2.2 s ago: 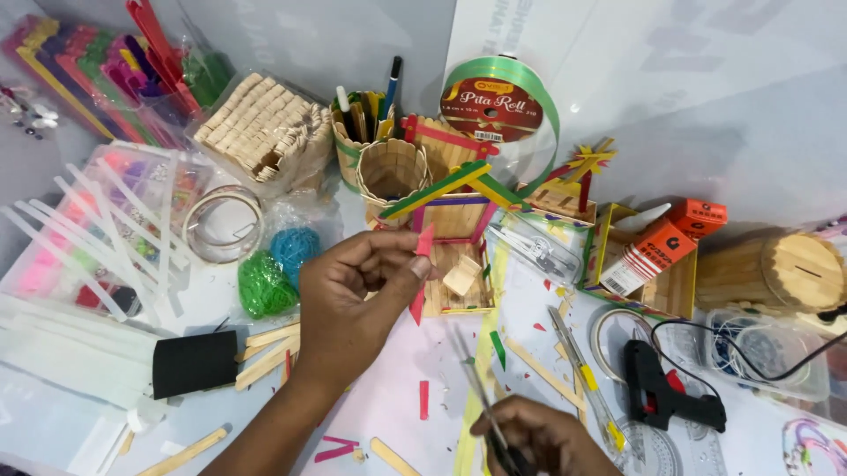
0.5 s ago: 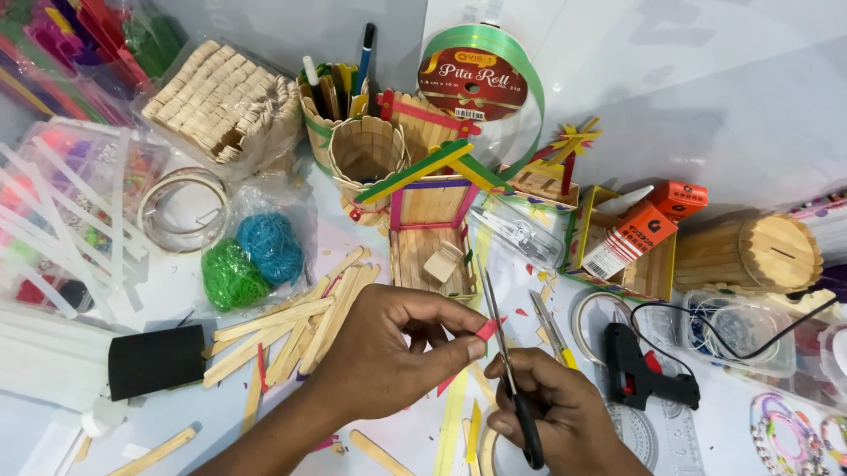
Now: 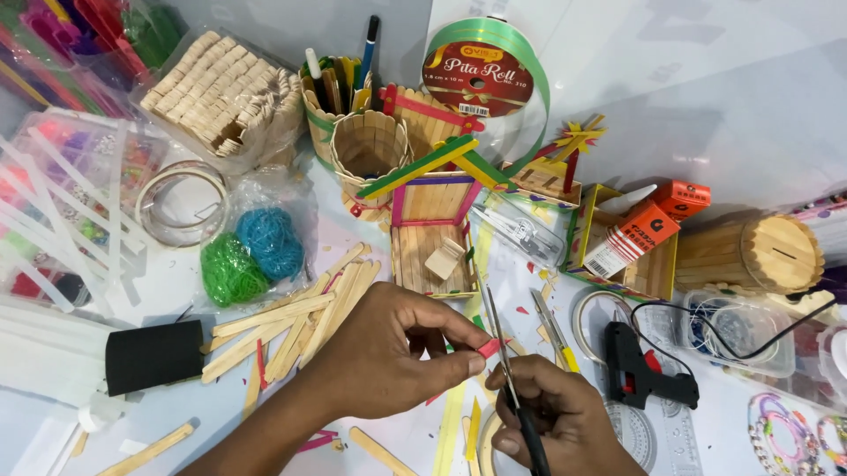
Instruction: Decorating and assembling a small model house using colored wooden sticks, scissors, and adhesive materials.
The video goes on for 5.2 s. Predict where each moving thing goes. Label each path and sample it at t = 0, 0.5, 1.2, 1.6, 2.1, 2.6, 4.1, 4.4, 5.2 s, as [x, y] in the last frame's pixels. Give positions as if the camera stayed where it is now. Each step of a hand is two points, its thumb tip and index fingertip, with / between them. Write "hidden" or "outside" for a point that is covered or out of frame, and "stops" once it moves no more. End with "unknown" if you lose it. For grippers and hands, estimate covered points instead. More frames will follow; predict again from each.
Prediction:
long red craft stick: [461, 373] [453, 372] [455, 371] [460, 371] [456, 373] [453, 378] [495, 363] [496, 360] [495, 355]
left hand: [485, 359]/[488, 357] [476, 363]/[484, 361] [479, 362]/[485, 365] [482, 369]/[489, 372] [481, 376]/[491, 374] [479, 380]/[487, 380] [518, 349]/[514, 330] stops
right hand: [493, 438]/[489, 386] [497, 449]/[493, 399] [505, 457]/[501, 409] [507, 464]/[495, 410] [510, 471]/[498, 416] [513, 475]/[498, 424] [481, 427]/[485, 390] [482, 424]/[489, 388] [478, 417]/[486, 393]

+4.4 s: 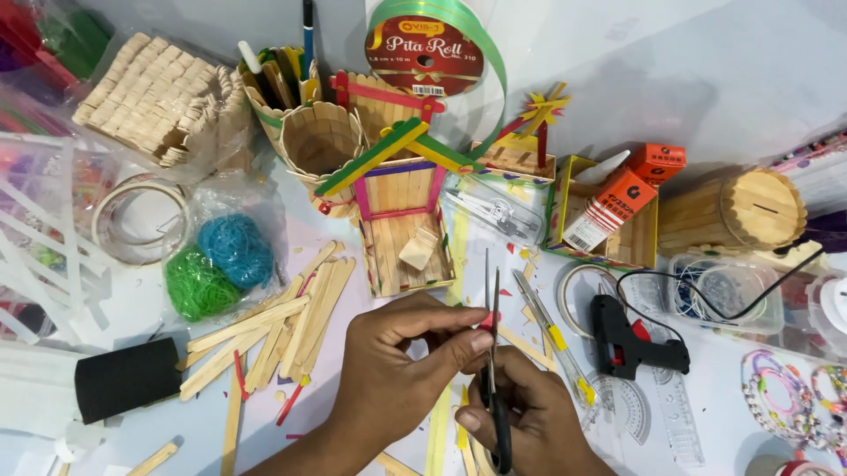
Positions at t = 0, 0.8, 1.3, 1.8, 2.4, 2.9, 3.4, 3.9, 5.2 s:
black-handled scissors: [491, 373] [488, 370] [487, 369] [481, 373] [426, 407] [403, 429] stops
long red craft stick: [464, 349] [463, 344] [464, 347] [422, 338] hidden hidden hidden hidden hidden
left hand: [488, 337]/[486, 314] [485, 335]/[484, 313] [485, 337]/[484, 323] [449, 332]/[447, 325] [368, 386]/[410, 348] [378, 358]/[394, 360] [425, 349]/[412, 351] [422, 345]/[416, 345] [426, 350]/[425, 333]
right hand: [461, 413]/[468, 376] [460, 405]/[469, 380] [456, 401]/[468, 390] [448, 411]/[456, 391] [406, 457]/[445, 414] [443, 426]/[437, 413] [474, 242]/[465, 224] [472, 239]/[471, 242] [474, 228]/[472, 230]

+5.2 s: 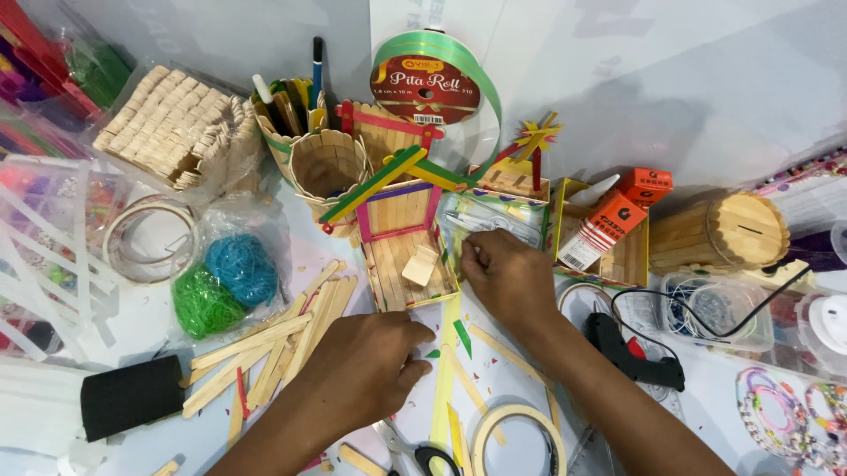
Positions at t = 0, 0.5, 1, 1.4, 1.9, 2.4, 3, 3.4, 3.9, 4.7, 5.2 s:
tiny red stick piece: hidden [459, 310] [458, 319] [459, 322] [530, 328] [524, 336] [508, 346] [502, 352] [495, 357] [493, 357] [489, 358]
tiny green stick piece: [433, 353] hidden hidden hidden hidden hidden hidden hidden [491, 354] [489, 354] [484, 358]
left hand: [425, 367]/[423, 350] [450, 316]/[450, 305] [452, 322]/[454, 325] [453, 324]/[463, 321] [419, 358]/[414, 374] [410, 364]/[413, 379] [439, 352]/[431, 359] [479, 345]/[479, 345] [489, 359]/[488, 331] [490, 364]/[487, 329] [479, 368]/[485, 335]
right hand: [471, 248]/[470, 250] [469, 310]/[460, 313] [461, 332]/[457, 329] [464, 330]/[465, 330] [533, 334]/[535, 334] [526, 342]/[525, 341] [510, 347]/[509, 348] [504, 356]/[497, 358] [500, 358]/[490, 361] [499, 362]/[488, 364] [494, 368]/[486, 363]

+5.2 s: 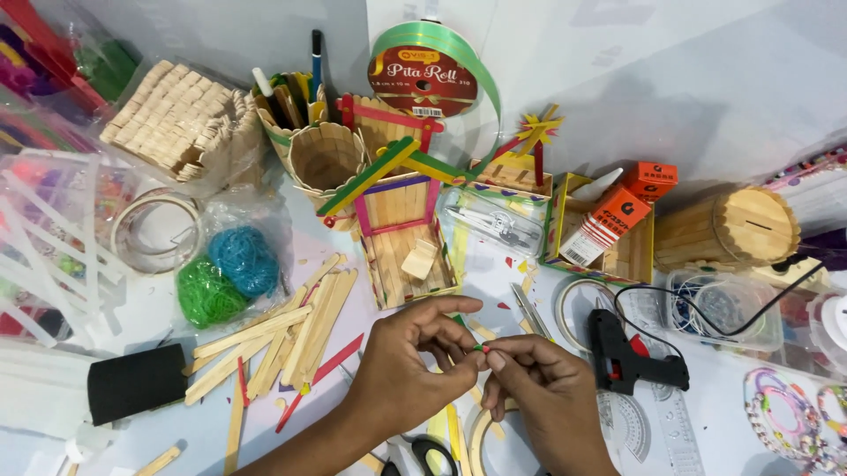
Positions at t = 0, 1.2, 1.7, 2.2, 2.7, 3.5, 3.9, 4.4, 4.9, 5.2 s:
tiny green stick piece: [479, 348] [478, 353] [480, 352] [481, 364] [484, 364] [481, 357] [483, 364] [477, 364] [463, 289] [370, 238]
left hand: [475, 358]/[481, 326] [485, 365]/[481, 299] [486, 362]/[481, 303] [483, 378]/[485, 310] [484, 377]/[485, 308] [482, 369]/[485, 306] [483, 372]/[490, 315] [464, 366]/[474, 324] [309, 212]/[320, 205] [315, 221]/[328, 203]
right hand: [491, 359]/[483, 354] [494, 364]/[488, 355] [494, 362]/[486, 353] [490, 367]/[487, 366] [494, 362]/[493, 365] [505, 352]/[498, 355] [492, 364]/[491, 367] [487, 363]/[488, 367] [471, 295]/[469, 298] [386, 242]/[381, 237]

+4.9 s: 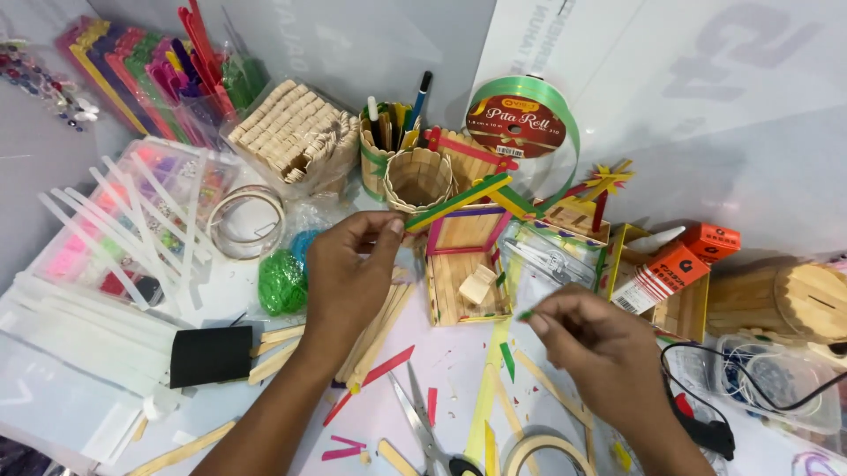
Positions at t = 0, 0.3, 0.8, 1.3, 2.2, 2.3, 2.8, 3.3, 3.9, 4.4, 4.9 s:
tiny green stick piece: [525, 316] [446, 256] [421, 238] hidden hidden hidden hidden hidden hidden hidden hidden
craft-stick model house with green and yellow roof: [462, 251] [459, 254] [458, 254] [458, 256] [453, 266] [455, 274] [457, 285] [457, 289] [455, 287] [451, 283] [463, 287]
left hand: [397, 225]/[404, 220] [398, 234]/[411, 219] [410, 247]/[413, 221] [410, 239]/[412, 224] [411, 230]/[415, 227] [410, 230]/[415, 228] [412, 235]/[422, 231] [414, 236]/[423, 232] [412, 235]/[421, 228] [407, 229]/[414, 225] [417, 233]/[422, 228]
right hand: [533, 323]/[529, 326] [461, 261]/[455, 256] [430, 237]/[425, 230] [424, 238]/[418, 232] [519, 204]/[547, 163] [512, 209]/[532, 171] [445, 245]/[517, 145] [423, 238]/[491, 142] [422, 235]/[486, 141] [538, 187]/[521, 165] [556, 212]/[535, 198]

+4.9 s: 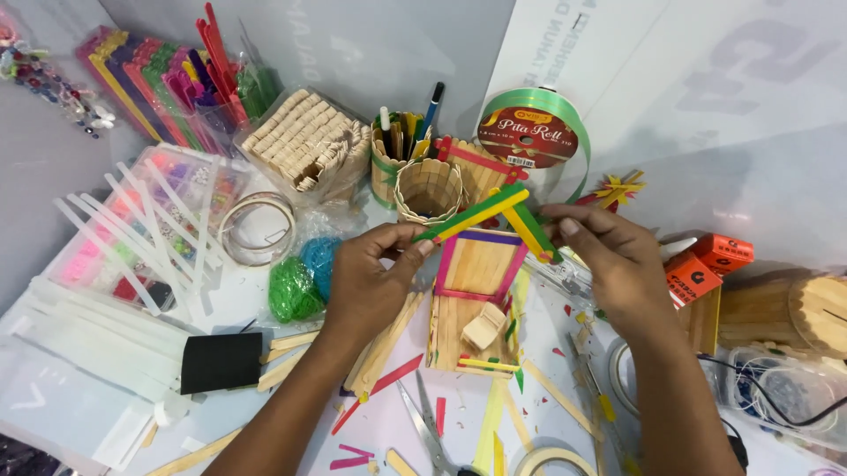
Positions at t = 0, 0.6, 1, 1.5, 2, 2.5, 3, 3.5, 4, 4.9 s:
craft-stick model house with green and yellow roof: [471, 296] [482, 302] stops
left hand: [427, 242]/[431, 237] [446, 252]/[446, 243] [445, 251]/[447, 244] [446, 255]/[447, 244] [443, 257]/[448, 247] [438, 268]/[448, 242] [434, 258]/[446, 237] [435, 257]/[449, 237] [441, 262]/[449, 234] [440, 254]/[445, 235]
right hand: [567, 223]/[545, 208] [590, 226]/[561, 225] [592, 226]/[568, 217] [503, 238]/[507, 199] [464, 245]/[485, 246] [461, 248]/[469, 246] [463, 242]/[469, 243] [459, 239]/[463, 235] [456, 236]/[459, 228] [479, 216]/[491, 239]

